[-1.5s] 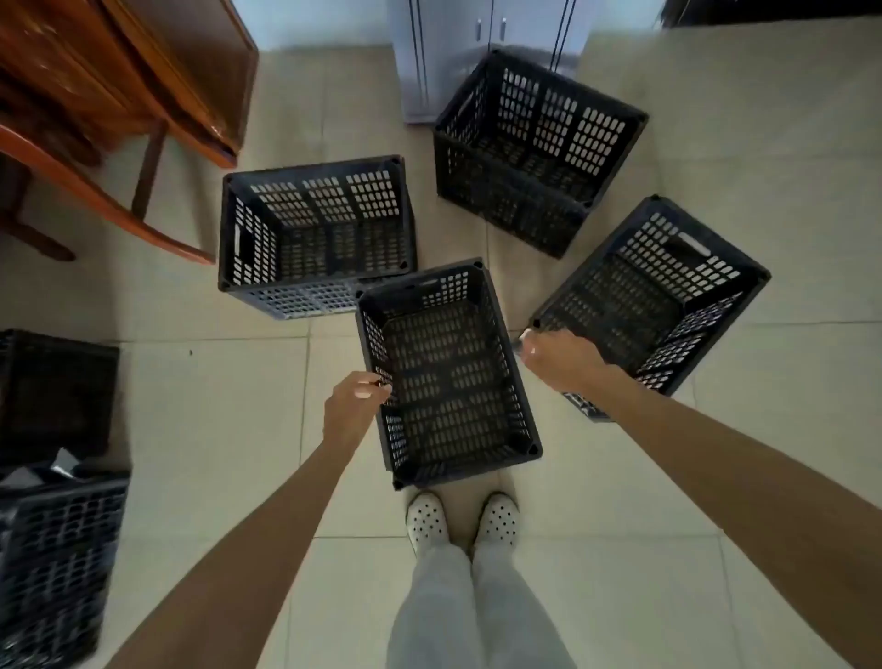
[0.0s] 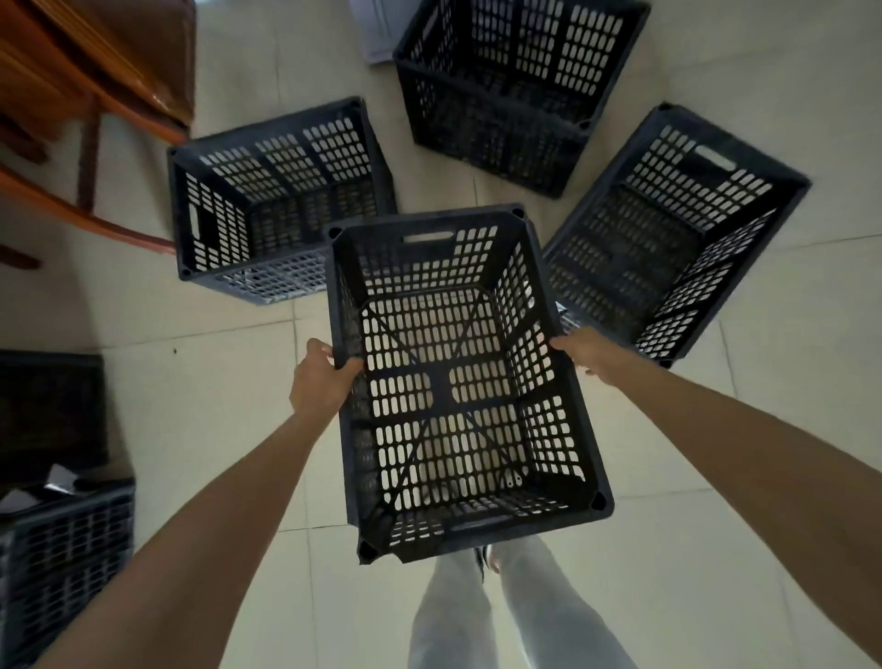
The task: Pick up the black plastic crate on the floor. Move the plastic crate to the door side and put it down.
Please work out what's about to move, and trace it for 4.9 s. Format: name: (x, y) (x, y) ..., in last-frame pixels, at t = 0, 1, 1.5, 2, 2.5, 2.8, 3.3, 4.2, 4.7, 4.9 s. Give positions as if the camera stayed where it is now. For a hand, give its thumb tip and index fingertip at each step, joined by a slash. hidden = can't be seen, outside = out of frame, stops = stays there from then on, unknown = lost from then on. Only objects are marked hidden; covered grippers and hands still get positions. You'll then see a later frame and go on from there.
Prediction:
black plastic crate with a chipped corner: (462, 386) outside outside outside outside outside outside outside outside outside
left hand: (358, 358)/(334, 355) outside/(857, 188) outside outside outside outside outside outside outside outside
right hand: (550, 338)/(560, 345) outside outside outside outside outside outside outside outside outside

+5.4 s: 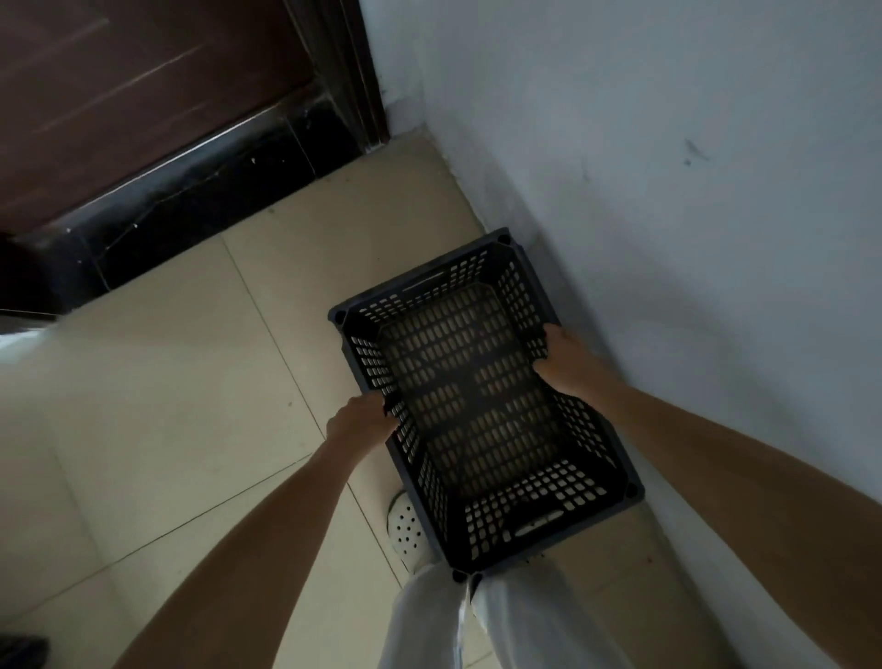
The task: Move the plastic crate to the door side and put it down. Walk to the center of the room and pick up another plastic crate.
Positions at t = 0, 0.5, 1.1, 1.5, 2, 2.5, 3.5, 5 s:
black plastic crate with a chipped corner: (478, 400) (454, 388) stops
left hand: (391, 415)/(380, 402) (311, 390)/(322, 353) unknown
right hand: (535, 360)/(546, 326) (485, 307)/(469, 258) unknown

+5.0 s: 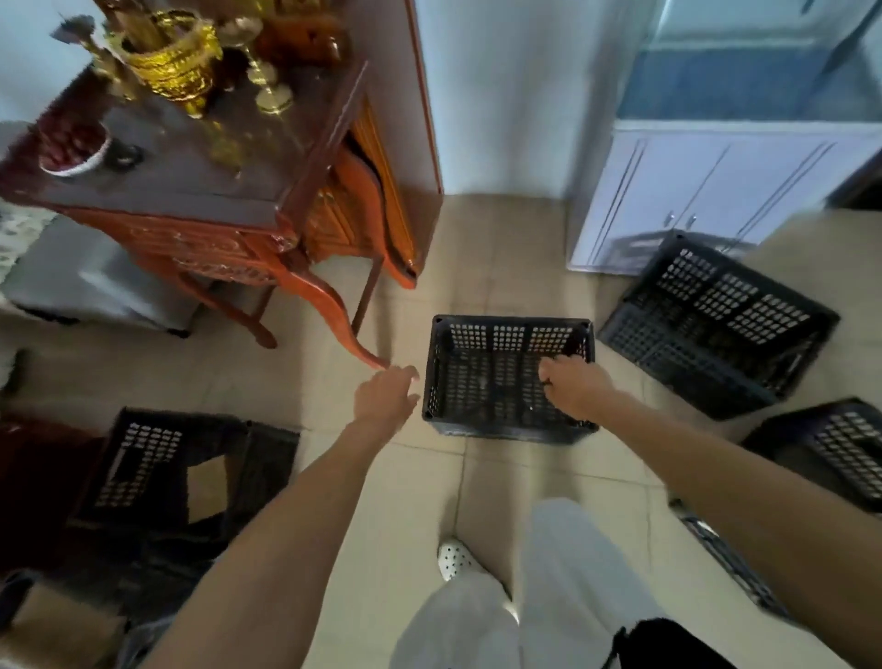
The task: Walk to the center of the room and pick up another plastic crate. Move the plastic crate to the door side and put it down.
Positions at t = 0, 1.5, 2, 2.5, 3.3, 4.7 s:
black plastic crate with a white scrap inside: (510, 378) (510, 378) (506, 391) (510, 386) (625, 522) outside
left hand: (416, 392)/(416, 378) (504, 320)/(515, 311) (526, 336)/(511, 329) (542, 326)/(528, 315) (757, 437)/(745, 412) outside
right hand: (550, 380)/(547, 373) (528, 409)/(530, 422) (519, 419)/(517, 444) (539, 428)/(528, 441) outside unknown

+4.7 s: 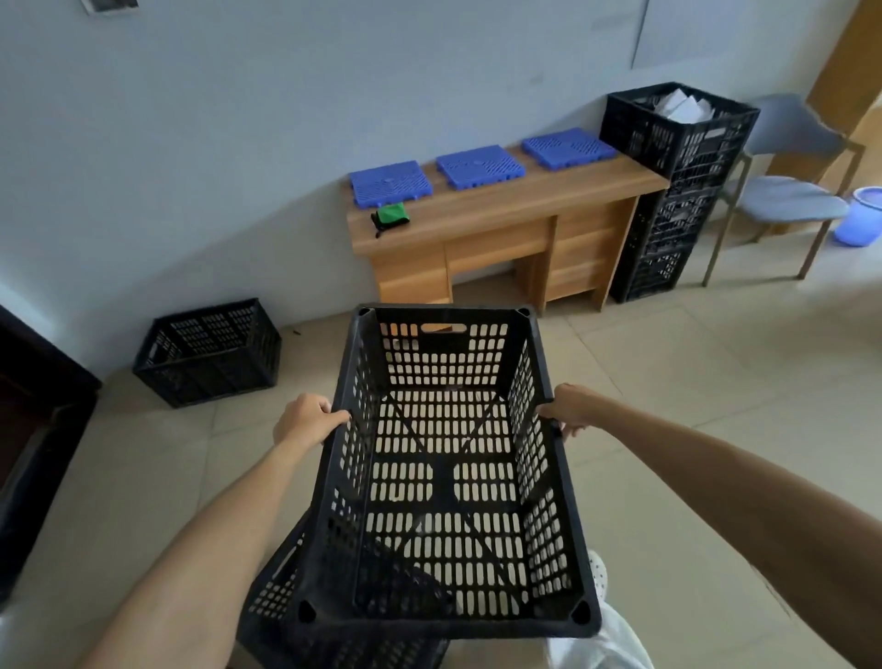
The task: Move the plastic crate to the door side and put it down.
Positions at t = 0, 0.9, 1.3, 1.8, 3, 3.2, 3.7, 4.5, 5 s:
black plastic crate with a white scrap inside: (448, 476) (336, 325) (268, 300) (219, 267) (162, 290) (172, 295) stops
left hand: (348, 417)/(328, 429) (248, 330)/(244, 339) (181, 295)/(180, 304) (143, 260)/(145, 268) (107, 301)/(106, 314) (122, 304)/(125, 314) (138, 314)/(136, 322) (134, 312)/(132, 320) (145, 309)/(122, 318)
right hand: (540, 406)/(559, 420) (359, 258)/(369, 266) (289, 240)/(298, 246) (237, 225)/(244, 232) (165, 253)/(173, 257) (173, 262)/(180, 266) (161, 263)/(166, 267) (161, 262)/(161, 264) (167, 262)/(158, 260)

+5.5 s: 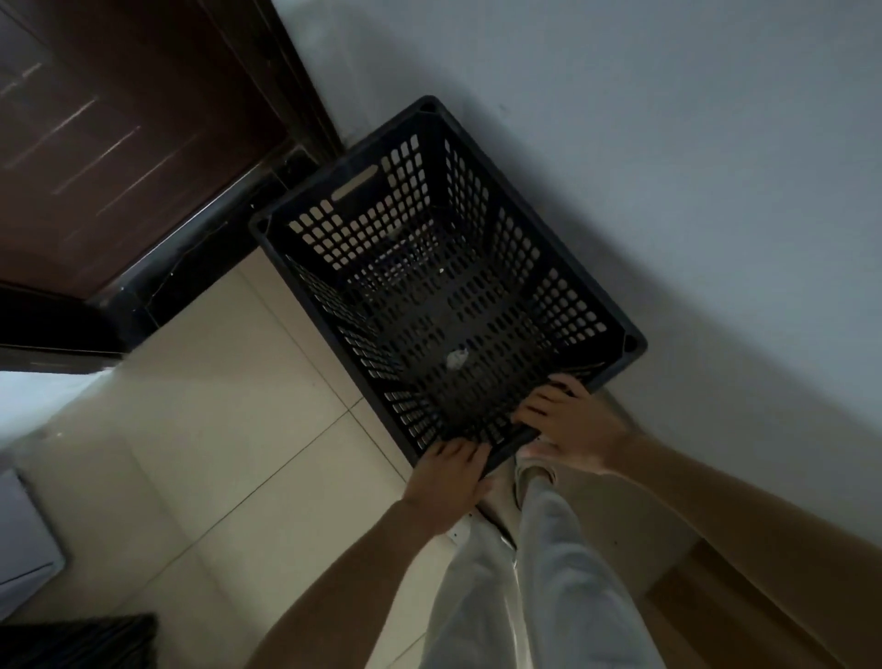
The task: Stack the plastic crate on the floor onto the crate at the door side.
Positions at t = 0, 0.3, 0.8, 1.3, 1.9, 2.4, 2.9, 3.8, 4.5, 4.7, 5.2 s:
black plastic crate with a white scrap inside: (444, 297) (448, 299) (448, 302) (453, 305) (453, 321) (453, 321) (444, 302) (448, 305) (445, 300) (454, 306) (451, 313)
left hand: (494, 482)/(478, 458) (501, 477)/(492, 449) (487, 481)/(485, 460) (497, 481)/(487, 454) (391, 368)/(393, 360) (306, 225)/(289, 182) (322, 213)/(321, 210) (315, 216)/(313, 219) (358, 175)/(353, 143) (391, 148)/(391, 120) (410, 136)/(414, 116)
right hand: (516, 440)/(530, 426) (525, 454)/(510, 417) (514, 459)/(517, 441) (514, 456)/(512, 428) (448, 336)/(434, 328) (339, 190)/(326, 142) (336, 191)/(347, 181) (331, 192)/(339, 176) (394, 152)/(392, 101) (442, 172)/(440, 125) (453, 172)/(448, 127)

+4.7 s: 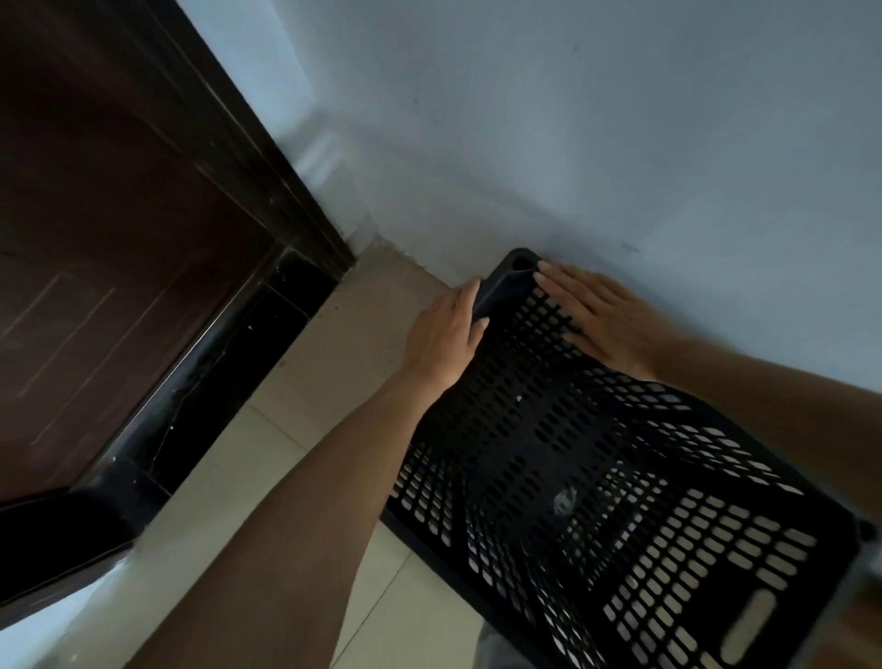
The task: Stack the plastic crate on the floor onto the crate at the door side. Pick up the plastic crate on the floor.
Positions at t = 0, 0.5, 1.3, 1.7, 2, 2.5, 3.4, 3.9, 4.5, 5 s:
left hand: (486, 310)/(474, 271) (504, 288)/(497, 257) (468, 320)/(455, 274) (417, 534)/(419, 482) outside unknown
right hand: (560, 329)/(546, 273) (566, 321)/(554, 273) (563, 335)/(543, 274) (565, 445)/(536, 411) outside outside unknown

